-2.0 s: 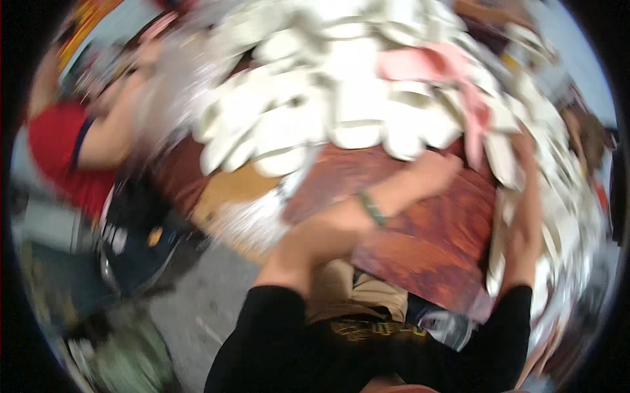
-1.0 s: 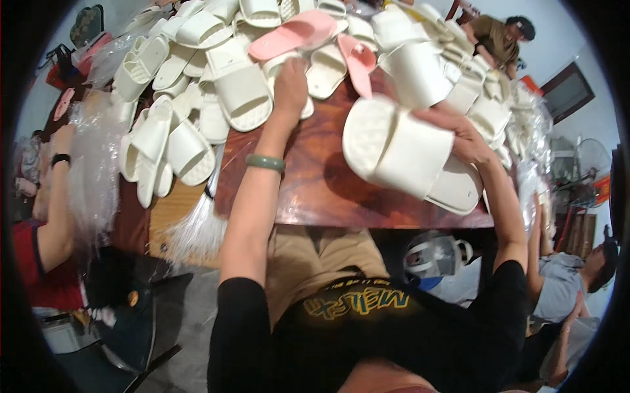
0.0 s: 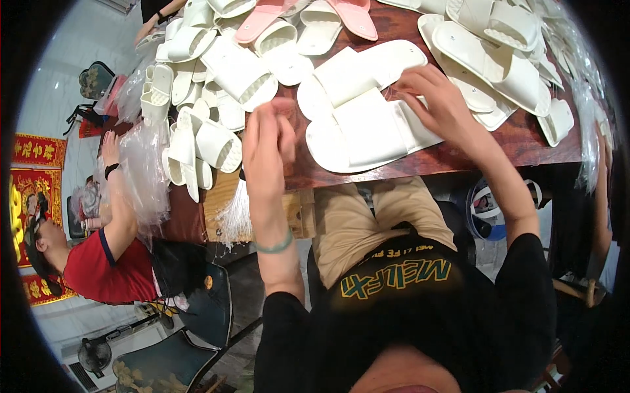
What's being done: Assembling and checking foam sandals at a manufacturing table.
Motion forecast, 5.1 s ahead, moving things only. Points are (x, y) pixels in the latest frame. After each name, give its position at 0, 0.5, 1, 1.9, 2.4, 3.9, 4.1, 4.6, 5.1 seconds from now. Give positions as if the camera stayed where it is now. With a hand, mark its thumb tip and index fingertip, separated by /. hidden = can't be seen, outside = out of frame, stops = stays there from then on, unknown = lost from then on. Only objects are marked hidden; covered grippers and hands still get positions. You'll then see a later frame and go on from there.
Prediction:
white foam sandal: (376, 133) (380, 127) (377, 129) (361, 147) (345, 144) (359, 150) stops
white foam sandal: (359, 75) (359, 75) (352, 76) (378, 89) (378, 89) (378, 89) (385, 80) (371, 94) (369, 93)
thin clear plastic tie: hidden hidden hidden (404, 122) hidden (380, 116) (368, 104) (337, 77) (307, 55)
left hand: (266, 108)/(291, 105) (377, 173)/(396, 162) (398, 158)/(373, 119) (289, 133)/(289, 120) (284, 136)/(283, 121) (291, 67)/(302, 73) (313, 57)/(314, 63) (330, 67)/(335, 74) (291, 49)/(298, 57)
right hand: (410, 96)/(404, 86) (427, 211)/(417, 207) (374, 52)/(372, 48) (446, 142)/(441, 136) (387, 150)/(381, 141) (419, 135)/(400, 117) (417, 119)/(400, 110) (383, 98)/(375, 97) (340, 54)/(334, 51)

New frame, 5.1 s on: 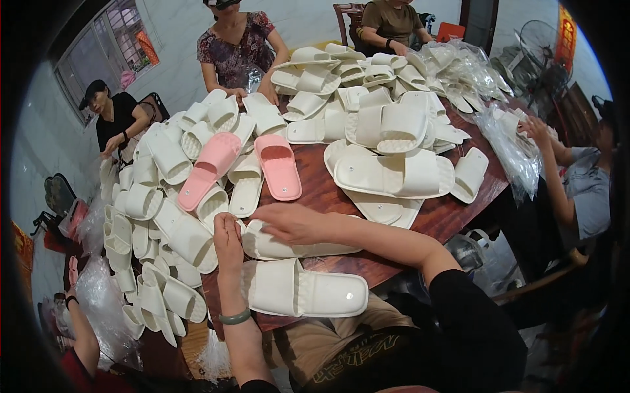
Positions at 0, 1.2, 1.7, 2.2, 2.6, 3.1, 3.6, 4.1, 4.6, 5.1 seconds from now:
thin clear plastic tie: (241, 222) (232, 222) (239, 221) (247, 220) (246, 220) (245, 226) (245, 226) (252, 225) stops
left hand: (228, 215)/(235, 220) (238, 223)/(231, 213) (244, 218)/(254, 217) (234, 221)/(248, 218) (234, 224)/(240, 221) (236, 228)/(240, 225) (236, 229)/(240, 227) (246, 230)/(249, 228) stops
right hand: (265, 221)/(261, 218) (235, 234)/(238, 235) (255, 208)/(246, 211) (252, 215)/(244, 214) (251, 218)/(245, 217) (250, 223)/(250, 220) (253, 225)/(253, 222) (258, 222)/(258, 220) stops

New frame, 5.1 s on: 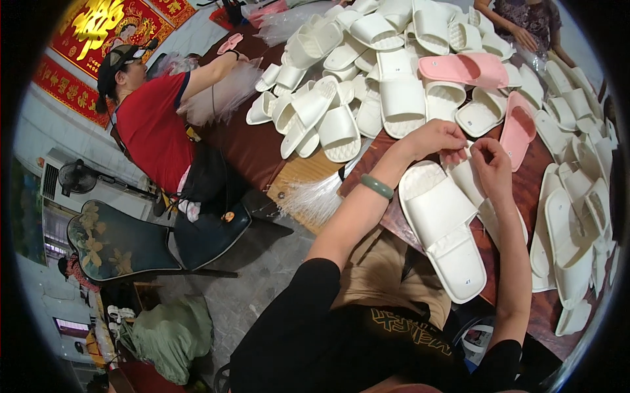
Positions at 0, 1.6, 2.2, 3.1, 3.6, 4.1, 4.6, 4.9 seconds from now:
white foam sandal: (443, 230) (443, 230) (443, 230) (443, 230) (443, 230) (443, 230) (454, 238) (371, 187)
white foam sandal: (480, 195) (480, 195) (480, 195) (480, 195) (480, 195) (480, 195) (478, 188) (427, 165)
left hand: (464, 142)/(464, 146) (457, 142)/(458, 144) (458, 144)/(459, 148) (459, 147)/(459, 148) (447, 125)/(449, 124) (457, 214)/(466, 196) (467, 211)/(471, 205) (401, 149)/(400, 146)
right hand: (474, 150)/(476, 145) (471, 150)/(471, 147) (470, 152)/(472, 148) (471, 152)/(470, 147) (500, 134)/(498, 133) (497, 133)/(495, 137) (516, 134)/(511, 138) (515, 137)/(511, 138)

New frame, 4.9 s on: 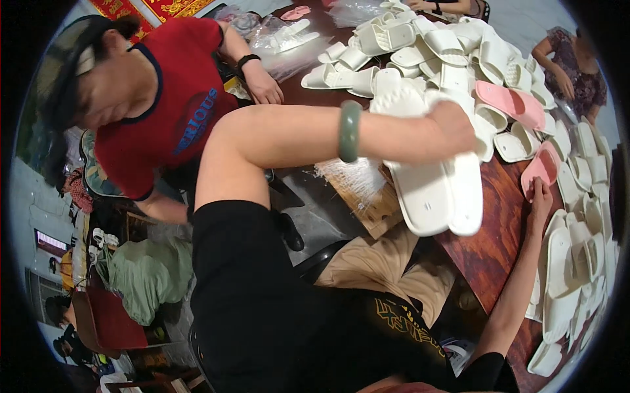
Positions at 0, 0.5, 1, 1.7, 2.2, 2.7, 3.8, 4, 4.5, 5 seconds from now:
white foam sandal: (418, 167) (344, 91) (338, 99) stops
white foam sandal: (461, 172) (392, 74) (401, 79) (389, 72) stops
pink foam sandal: (511, 104) (511, 104) (511, 104) (511, 104) (511, 104) (520, 125) (492, 232) (507, 247) stops
pink foam sandal: (540, 170) (539, 169) (545, 173) (545, 173) (543, 172) (546, 160) (496, 183) (500, 188) stops
left hand: (449, 145)/(448, 144) (370, 84)/(369, 84) (427, 69)/(422, 76) (513, 175)/(504, 176) (511, 174)/(502, 173) (501, 174)/(498, 171) (486, 110)/(486, 119) (521, 191)/(527, 177) (511, 274)/(522, 264) (472, 284)/(487, 271)
right hand: (537, 178)/(533, 178) (533, 182)/(529, 182) (530, 178)/(530, 177) (522, 185)/(523, 184) (517, 138)/(542, 137) (538, 135)/(548, 138) (513, 206)/(515, 190) (523, 223)/(541, 196) (492, 286)/(495, 263) (484, 312)/(488, 304)

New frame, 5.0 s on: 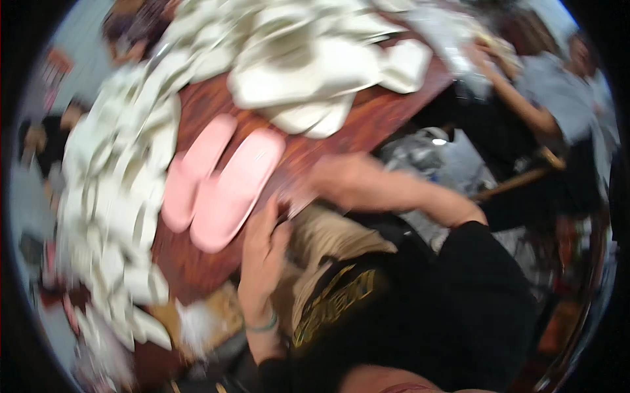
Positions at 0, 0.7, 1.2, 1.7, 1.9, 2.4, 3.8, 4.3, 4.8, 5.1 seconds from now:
thin clear plastic tie: hidden (201, 208) (201, 211) (189, 233) (190, 227) (184, 237) (227, 146) (183, 206) (187, 211) (188, 212)
left hand: (288, 224)/(277, 198) (218, 223)/(206, 211) (212, 223)/(209, 220) (178, 240)/(179, 236) (179, 239)/(188, 237) (180, 255)/(185, 253) (175, 200)/(179, 193) (176, 211)/(175, 201) (179, 214)/(180, 213) (179, 217)/(183, 213)
right hand: (329, 192)/(319, 188) (257, 163)/(250, 158) (228, 178)/(219, 177) (265, 153)/(258, 154) (272, 142)/(262, 145) (237, 135)/(220, 133) (242, 123)/(235, 119) (201, 152)/(194, 153) (201, 158)/(195, 160) (199, 163)/(192, 159)

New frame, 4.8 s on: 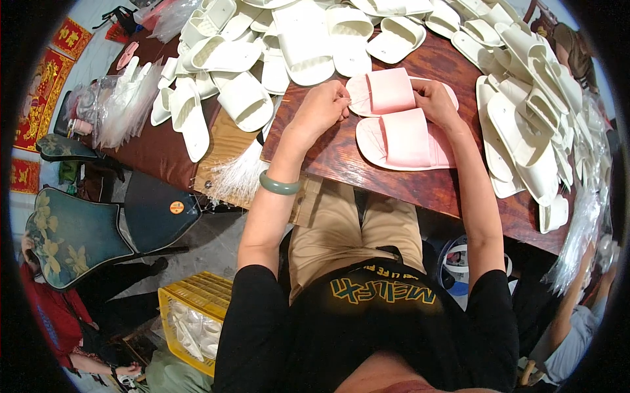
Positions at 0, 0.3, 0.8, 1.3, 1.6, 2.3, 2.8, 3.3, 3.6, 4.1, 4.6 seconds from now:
thin clear plastic tie: (352, 104) (355, 107) (360, 111) (373, 79) (370, 85) (367, 99) (363, 99) (360, 100) (359, 104) (363, 106) (357, 108)
left hand: (349, 99)/(347, 99) (350, 102)/(352, 103) (356, 105)/(358, 110) (369, 80)/(371, 84) (364, 88)/(367, 86) (357, 101)/(362, 99) (344, 100)/(345, 98) (352, 99)/(353, 103) (352, 100)/(352, 106) stops
right hand: (407, 91)/(400, 86) (403, 92)/(398, 83) (403, 93)/(398, 84) (384, 84)/(378, 77) (386, 89)/(381, 80) (381, 103)/(378, 97) (351, 102)/(351, 99) (362, 105)/(360, 100) (363, 109)/(362, 107) stops

